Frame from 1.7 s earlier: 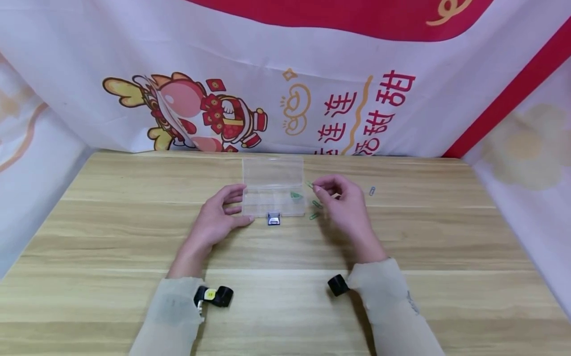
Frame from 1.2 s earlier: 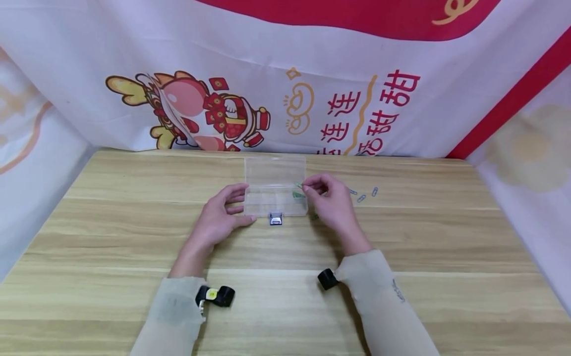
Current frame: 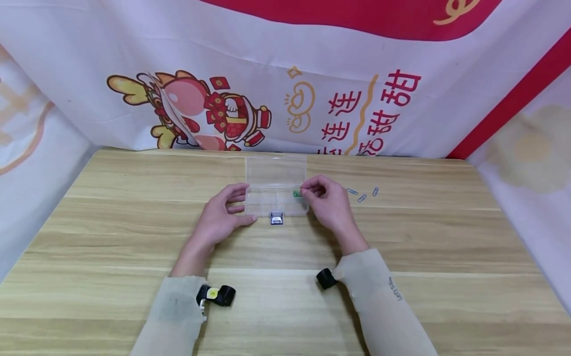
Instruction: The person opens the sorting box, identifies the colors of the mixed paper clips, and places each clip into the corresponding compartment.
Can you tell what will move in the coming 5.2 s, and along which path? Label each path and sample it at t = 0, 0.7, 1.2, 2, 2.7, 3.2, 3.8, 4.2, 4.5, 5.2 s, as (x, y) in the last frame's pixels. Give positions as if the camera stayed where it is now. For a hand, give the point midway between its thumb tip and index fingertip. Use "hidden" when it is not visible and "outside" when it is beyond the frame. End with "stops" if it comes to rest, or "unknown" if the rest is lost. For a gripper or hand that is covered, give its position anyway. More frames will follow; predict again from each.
green paper clip: (317, 215) (317, 215) (317, 215) (317, 215) (316, 214) (315, 215) (316, 214) (327, 207) (336, 192) (336, 188)
right hand: (298, 189) (326, 192) (339, 198) (315, 212) (317, 214) (317, 215) (318, 216) (327, 205) (337, 193) (336, 188)

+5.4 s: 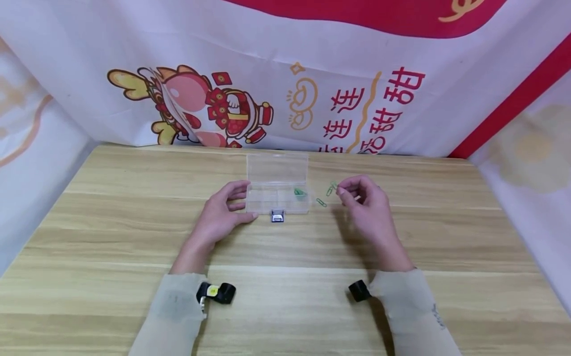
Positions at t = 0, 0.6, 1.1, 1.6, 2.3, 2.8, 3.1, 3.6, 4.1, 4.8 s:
green paper clip: (334, 186) (308, 185) (301, 185) (302, 186) (301, 192) hidden hidden hidden hidden hidden
right hand: (334, 186) (311, 186) (303, 185) (303, 185) (305, 187) (327, 189) (342, 191) (350, 194) (333, 197) (319, 202)

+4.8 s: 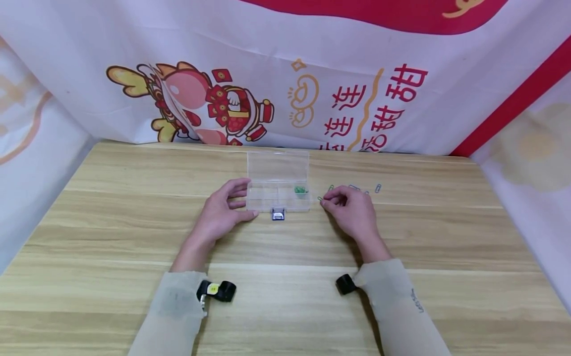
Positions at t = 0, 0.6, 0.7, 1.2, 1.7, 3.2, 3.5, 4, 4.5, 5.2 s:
green paper clip: (320, 199) (321, 199) (322, 199) (325, 196) (337, 191) (316, 181) (307, 179) (303, 184) hidden hidden
right hand: (320, 200) (322, 200) (322, 199) (327, 195) (338, 190) (316, 180) (307, 179) (303, 181) (304, 182) (330, 181)

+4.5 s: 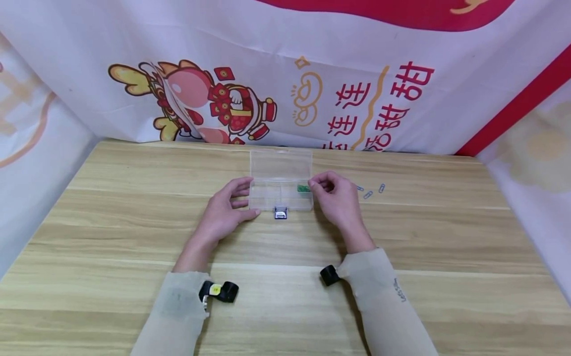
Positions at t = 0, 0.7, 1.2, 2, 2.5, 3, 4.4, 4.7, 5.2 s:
blue paper clip: (368, 195) hidden hidden (368, 194) (368, 193) (368, 193) (339, 184) (324, 190) (307, 195)
right hand: (307, 182) (334, 181) (364, 185) (366, 195) (370, 197) (370, 196) (340, 187) (324, 191) (309, 195)

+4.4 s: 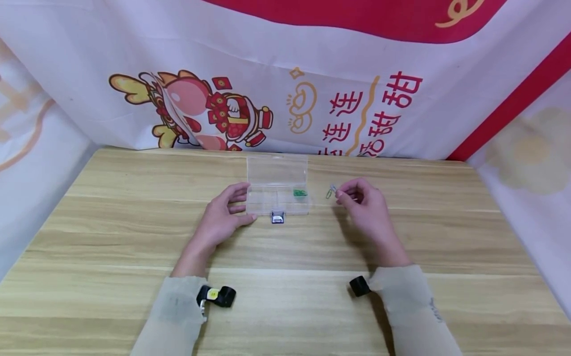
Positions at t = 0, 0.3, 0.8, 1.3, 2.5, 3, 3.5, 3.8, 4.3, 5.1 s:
blue paper clip: (334, 188) (319, 194) (303, 199) (300, 208) stops
blue paper clip: (376, 191) (376, 191) (376, 191) (376, 191) (376, 192) (373, 191) (371, 186) (368, 181) (350, 182) (325, 189)
right hand: (335, 191) (319, 195) (304, 200) (307, 199) (373, 196) (374, 194) (371, 188) (368, 183) (351, 185) (327, 192)

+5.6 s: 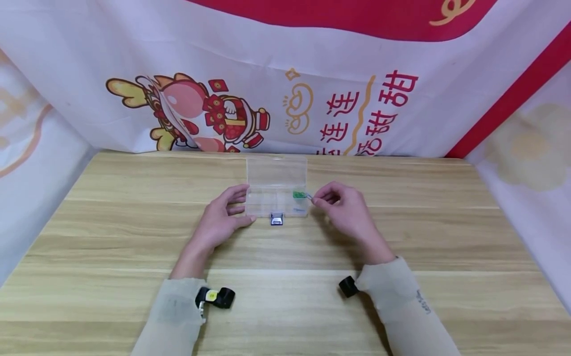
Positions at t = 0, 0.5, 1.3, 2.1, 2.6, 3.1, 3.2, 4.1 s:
blue paper clip: (310, 197) (302, 205) (302, 207) hidden hidden hidden hidden hidden
right hand: (311, 199) (303, 205) (313, 201) (351, 190) (350, 192) (350, 193) (350, 193) (351, 184)

